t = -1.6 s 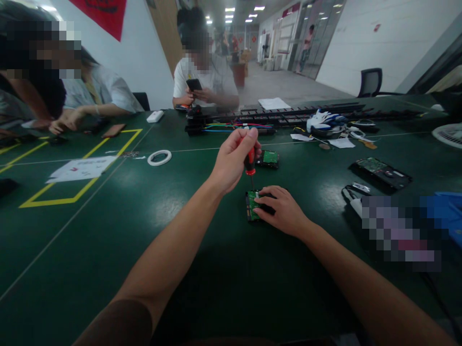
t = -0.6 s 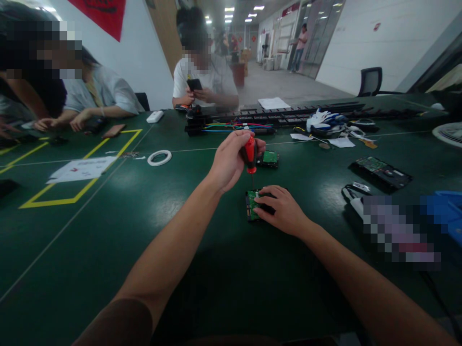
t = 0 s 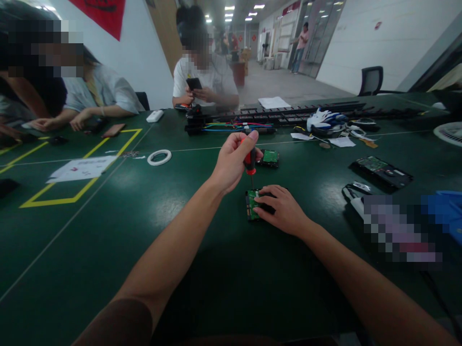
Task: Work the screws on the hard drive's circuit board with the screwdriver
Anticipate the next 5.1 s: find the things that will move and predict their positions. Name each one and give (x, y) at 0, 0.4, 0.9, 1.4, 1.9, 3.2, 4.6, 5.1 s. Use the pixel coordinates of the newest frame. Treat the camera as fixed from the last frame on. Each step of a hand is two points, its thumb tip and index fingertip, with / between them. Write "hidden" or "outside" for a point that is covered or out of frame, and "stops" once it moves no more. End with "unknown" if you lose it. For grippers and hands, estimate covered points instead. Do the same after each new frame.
left hand: (257, 129)/(250, 142) (258, 137)/(259, 143) (255, 135)/(259, 141) (251, 131)/(259, 140) (264, 137)/(255, 143) (264, 136)/(259, 142) (269, 140)/(263, 148) (260, 132)/(260, 144)

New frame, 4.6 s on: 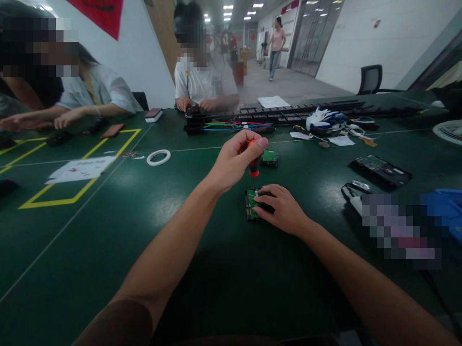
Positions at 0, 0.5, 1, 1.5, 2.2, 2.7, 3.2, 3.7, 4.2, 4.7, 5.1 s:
left hand: (268, 139)/(262, 147) (259, 131)/(259, 143) (268, 136)/(259, 148) (273, 141)/(269, 150) (265, 136)/(264, 144) (264, 136)/(265, 144) (265, 135)/(265, 144) (263, 134)/(260, 142) (255, 133)/(265, 143) (261, 131)/(257, 143) (264, 135)/(263, 144)

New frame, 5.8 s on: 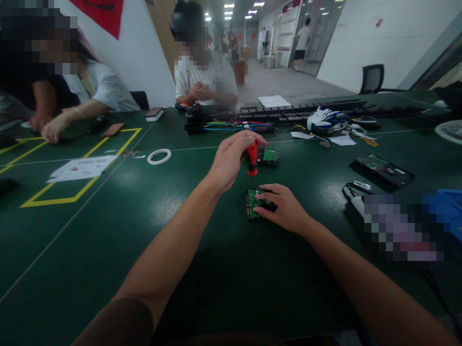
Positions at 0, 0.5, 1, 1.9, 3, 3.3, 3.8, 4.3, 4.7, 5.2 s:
left hand: (253, 138)/(261, 144) (257, 132)/(259, 143) (269, 137)/(263, 147) (254, 136)/(263, 141) (262, 134)/(262, 136) (260, 135)/(259, 141) (250, 129)/(259, 137) (263, 134)/(256, 140) (263, 133)/(264, 139) (247, 125)/(253, 135)

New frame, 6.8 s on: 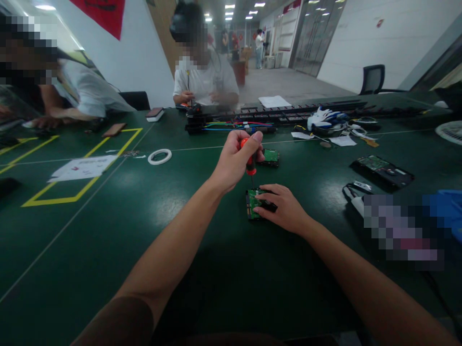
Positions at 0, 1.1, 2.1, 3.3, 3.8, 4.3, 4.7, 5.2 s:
left hand: (262, 131)/(252, 140) (260, 133)/(258, 138) (263, 128)/(257, 140) (266, 136)/(262, 141) (255, 130)/(255, 137) (263, 133)/(258, 139) (273, 143)/(268, 144) (259, 132)/(265, 141)

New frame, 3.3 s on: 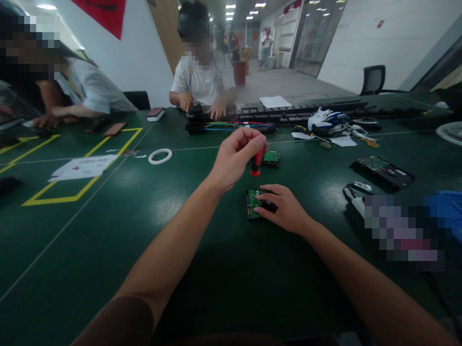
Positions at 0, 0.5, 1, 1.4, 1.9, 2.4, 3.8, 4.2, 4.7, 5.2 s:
left hand: (266, 136)/(262, 140) (255, 130)/(255, 137) (263, 133)/(258, 139) (273, 143)/(269, 144) (259, 132)/(265, 141) (269, 136)/(257, 144) (257, 136)/(265, 141) (253, 131)/(260, 141) (266, 136)/(256, 144) (263, 135)/(262, 146)

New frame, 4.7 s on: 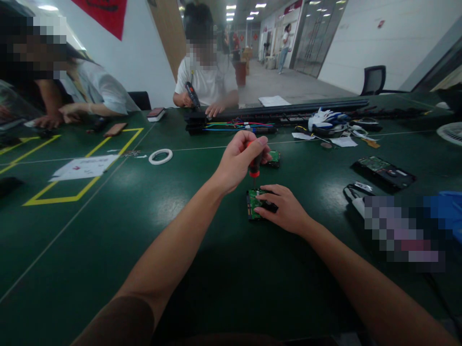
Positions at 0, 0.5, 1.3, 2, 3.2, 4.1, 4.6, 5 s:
left hand: (267, 136)/(257, 144) (265, 136)/(263, 147) (260, 138)/(258, 141) (257, 139)/(261, 140) (266, 135)/(266, 145) (261, 132)/(266, 141) (259, 131)/(264, 136) (261, 130)/(266, 142)

